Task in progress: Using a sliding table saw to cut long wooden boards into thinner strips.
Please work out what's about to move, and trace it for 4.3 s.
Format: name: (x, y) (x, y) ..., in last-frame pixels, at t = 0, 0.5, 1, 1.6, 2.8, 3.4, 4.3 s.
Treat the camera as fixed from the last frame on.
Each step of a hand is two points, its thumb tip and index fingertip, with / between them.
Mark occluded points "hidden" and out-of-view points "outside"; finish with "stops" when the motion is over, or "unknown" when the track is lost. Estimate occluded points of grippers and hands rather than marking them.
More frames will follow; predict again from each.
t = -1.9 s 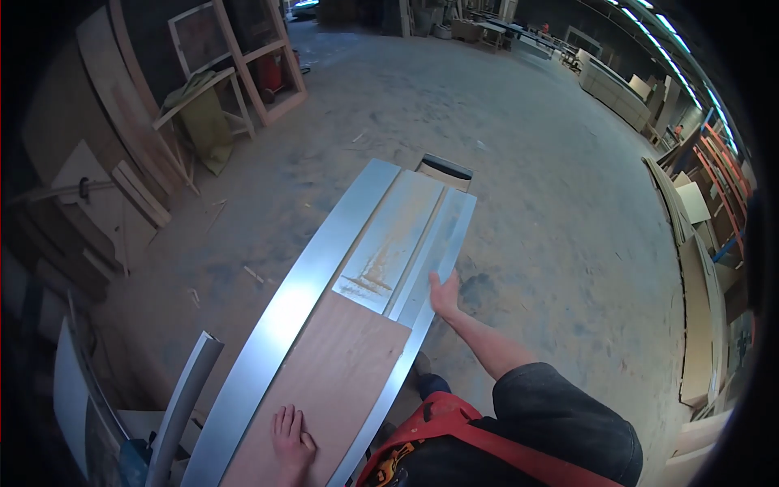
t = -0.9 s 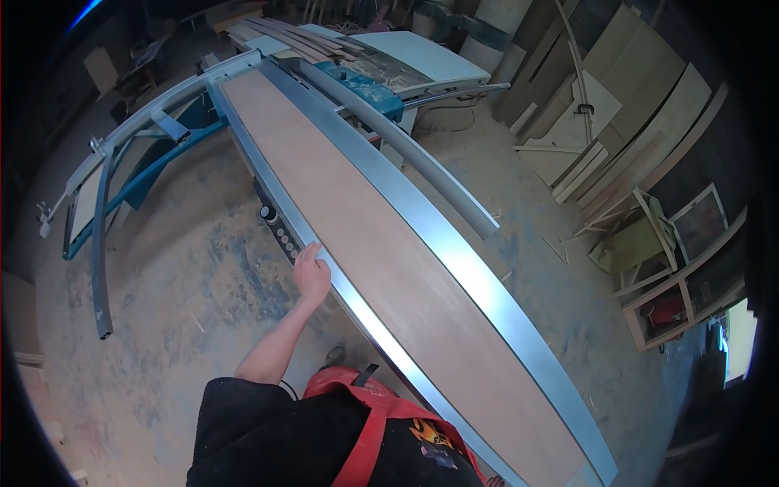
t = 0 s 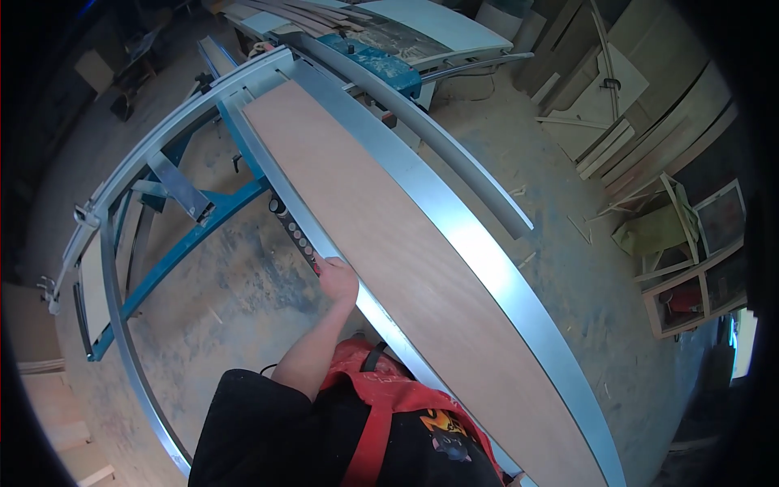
long wide wooden board: (402, 262) (437, 295) (456, 268) (457, 225) (436, 189) (409, 176) (364, 137)
aluminium sliding saw table: (432, 213) (465, 248) (411, 321) (411, 321) (411, 321) (363, 217) (310, 170)
left hand: (329, 258)/(312, 253) (355, 277)/(338, 254) (402, 235)/(395, 215) (398, 183)/(390, 168) (381, 160)/(374, 148) (341, 132)/(337, 123) (366, 158)/(365, 148)
right hand: (523, 470)/(512, 464) (523, 464)/(524, 470) (536, 438)/(537, 448) (543, 388)/(546, 399) (514, 317)/(524, 300) unknown

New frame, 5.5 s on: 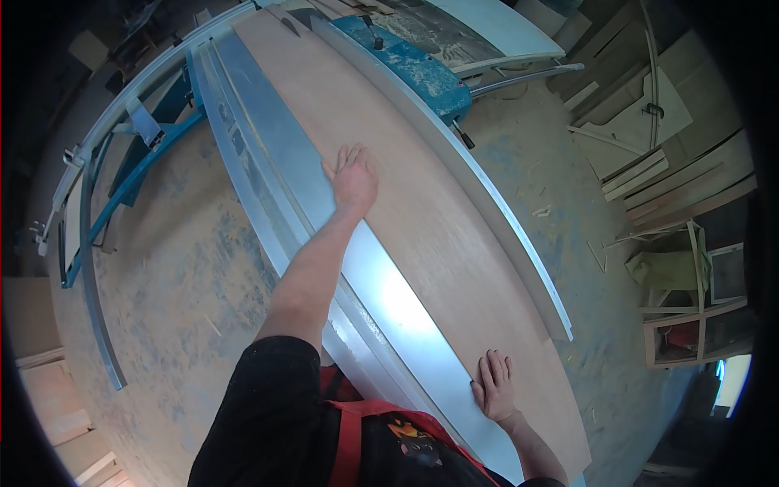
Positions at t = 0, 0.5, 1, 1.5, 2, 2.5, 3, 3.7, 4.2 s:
long wide wooden board: (426, 225) (419, 195) (418, 198) (460, 248) (433, 227) (406, 188) (394, 160) (421, 225) (334, 152)
aluminium sliding saw table: (365, 280) (359, 254) (361, 256) (390, 301) (372, 281) (347, 236) (320, 211) (378, 290) (300, 214)
left hand: (367, 164)/(364, 149) (348, 133)/(346, 122) (355, 150)/(354, 140) (408, 195)/(405, 179) (365, 154)/(359, 141) (338, 124)/(335, 116) (372, 170)/(369, 154) (383, 187)/(378, 170) (299, 123)/(296, 113)
right hand: (473, 385)/(483, 360) (458, 349)/(466, 322) (439, 320)/(444, 296) (428, 277)/(433, 254) (483, 387)/(497, 366) (461, 363)/(472, 339) (437, 329)/(445, 306) (434, 315)/(442, 295) (346, 241)/(345, 223)

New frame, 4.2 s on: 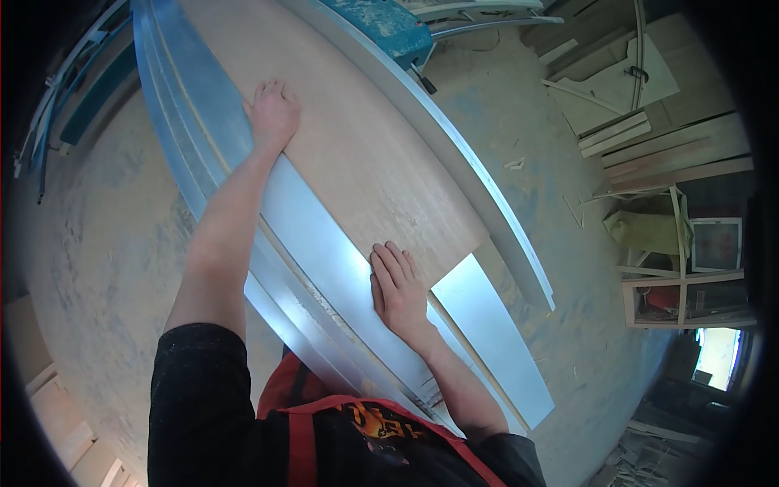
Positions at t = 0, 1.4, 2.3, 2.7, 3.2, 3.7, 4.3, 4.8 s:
long wide wooden board: (347, 140) outside outside outside outside outside hidden hidden
aluminium sliding saw table: (298, 231) (162, 54) (225, 97) (209, 70) (203, 46) (181, 33) outside outside
left hand: (285, 92)/(278, 78) (138, 0)/outside (197, 6)/outside outside outside outside outside outside
right hand: (376, 277)/(375, 254) (138, 6)/(141, 1) (224, 32)/(225, 18) (202, 8)/outside outside outside outside outside

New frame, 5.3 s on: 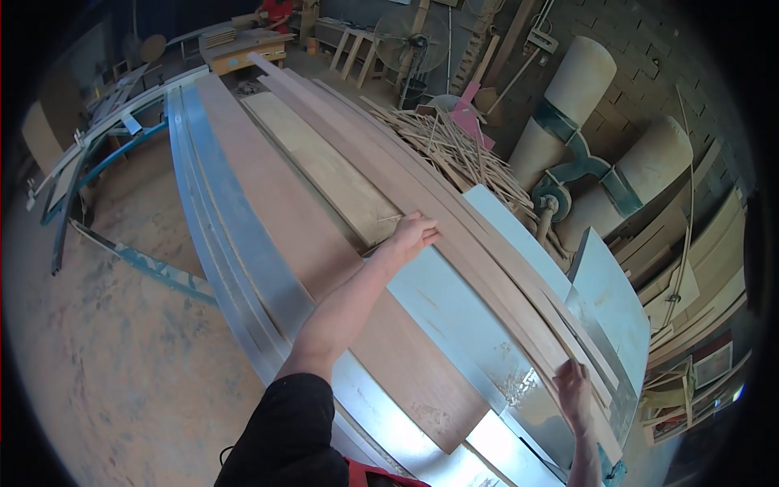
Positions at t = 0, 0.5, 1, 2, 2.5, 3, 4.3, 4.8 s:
long wide wooden board: (314, 256) (322, 265) (393, 352) outside outside outside outside hidden
aluminium sliding saw table: (292, 319) (292, 319) (292, 319) (500, 476) (515, 481) outside outside outside
thin wooden strip: (426, 217) (478, 273) (478, 273) (478, 273) (478, 273) (478, 273) hidden hidden
left hand: (435, 216)/(436, 211) (384, 279)/(391, 274) (389, 316)/(390, 316) (457, 484)/(473, 485) outside outside outside outside
right hand: (557, 381)/(565, 363) (422, 426)/(436, 400) (427, 473)/(455, 449) outside outside outside outside outside

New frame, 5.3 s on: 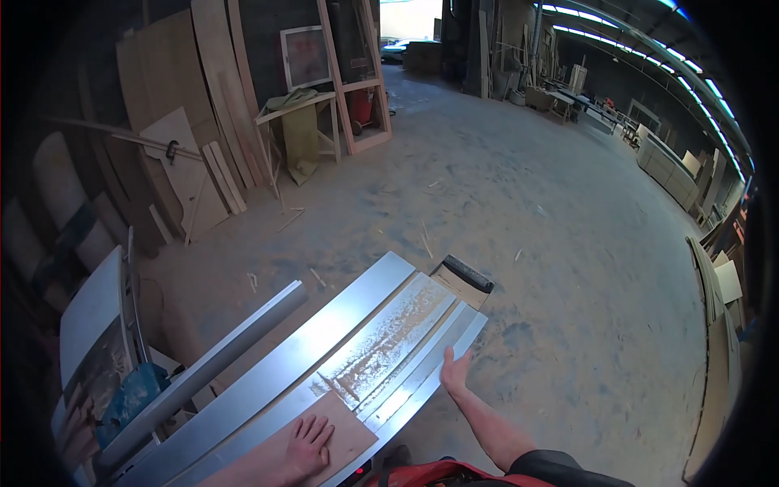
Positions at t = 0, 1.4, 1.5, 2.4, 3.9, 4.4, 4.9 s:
long wide wooden board: (304, 457) outside outside outside (244, 326) (230, 350) (234, 348)
aluminium sliding saw table: (329, 384) (373, 438) (367, 454) (328, 479) (322, 404) stops
left hand: (323, 448)/(330, 428) (384, 478)/(375, 473) outside/(367, 485) outside (225, 411)/(214, 416) (228, 416)/(216, 421) (226, 418)/(215, 422)
right hand: (449, 348)/(462, 341) (483, 313)/(481, 321) (480, 340)/(478, 343) (417, 392)/(393, 380) (366, 297)/(347, 285) (358, 253)/(370, 252) (375, 304)/(355, 299)

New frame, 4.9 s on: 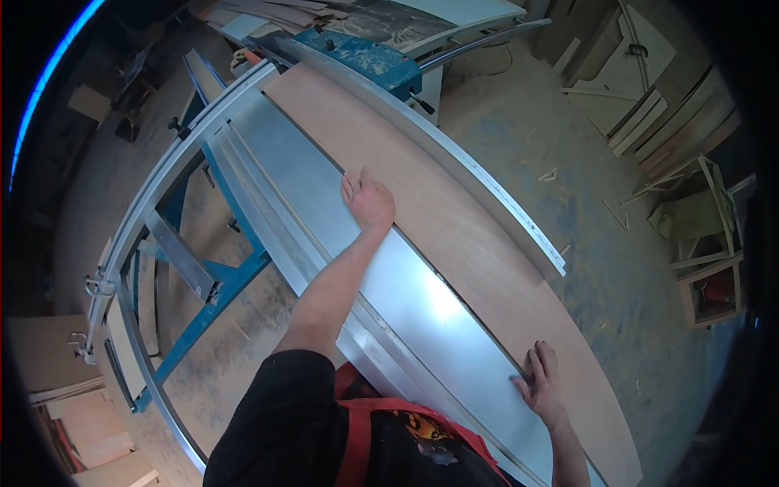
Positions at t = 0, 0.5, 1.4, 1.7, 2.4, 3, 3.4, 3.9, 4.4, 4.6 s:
long wide wooden board: (456, 231) (407, 167) (234, 90) (230, 91) (275, 103) (254, 82) (261, 84) (271, 84) (280, 93) (269, 87)
aluminium sliding saw table: (396, 304) (372, 270) (286, 186) (280, 181) (298, 194) (292, 167) (279, 167) (275, 170) (304, 190) (298, 183)
left hand: (373, 182)/(365, 168) (348, 155)/(341, 143) (292, 109)/(287, 102) (308, 132)/(296, 121) (313, 122)/(302, 116) (291, 98)/(277, 96) (273, 101)/(260, 96) (329, 139)/(311, 128) (304, 111)/(288, 107) (297, 104)/(281, 101)
right hand: (521, 377)/(532, 353) (501, 344)/(502, 321) (403, 257)/(405, 238) (373, 216)/(373, 198) (386, 228)/(388, 204) (422, 264)/(428, 238) (374, 225)/(377, 201) (343, 186)/(350, 165) (410, 261)/(412, 238) (433, 280)/(435, 256)

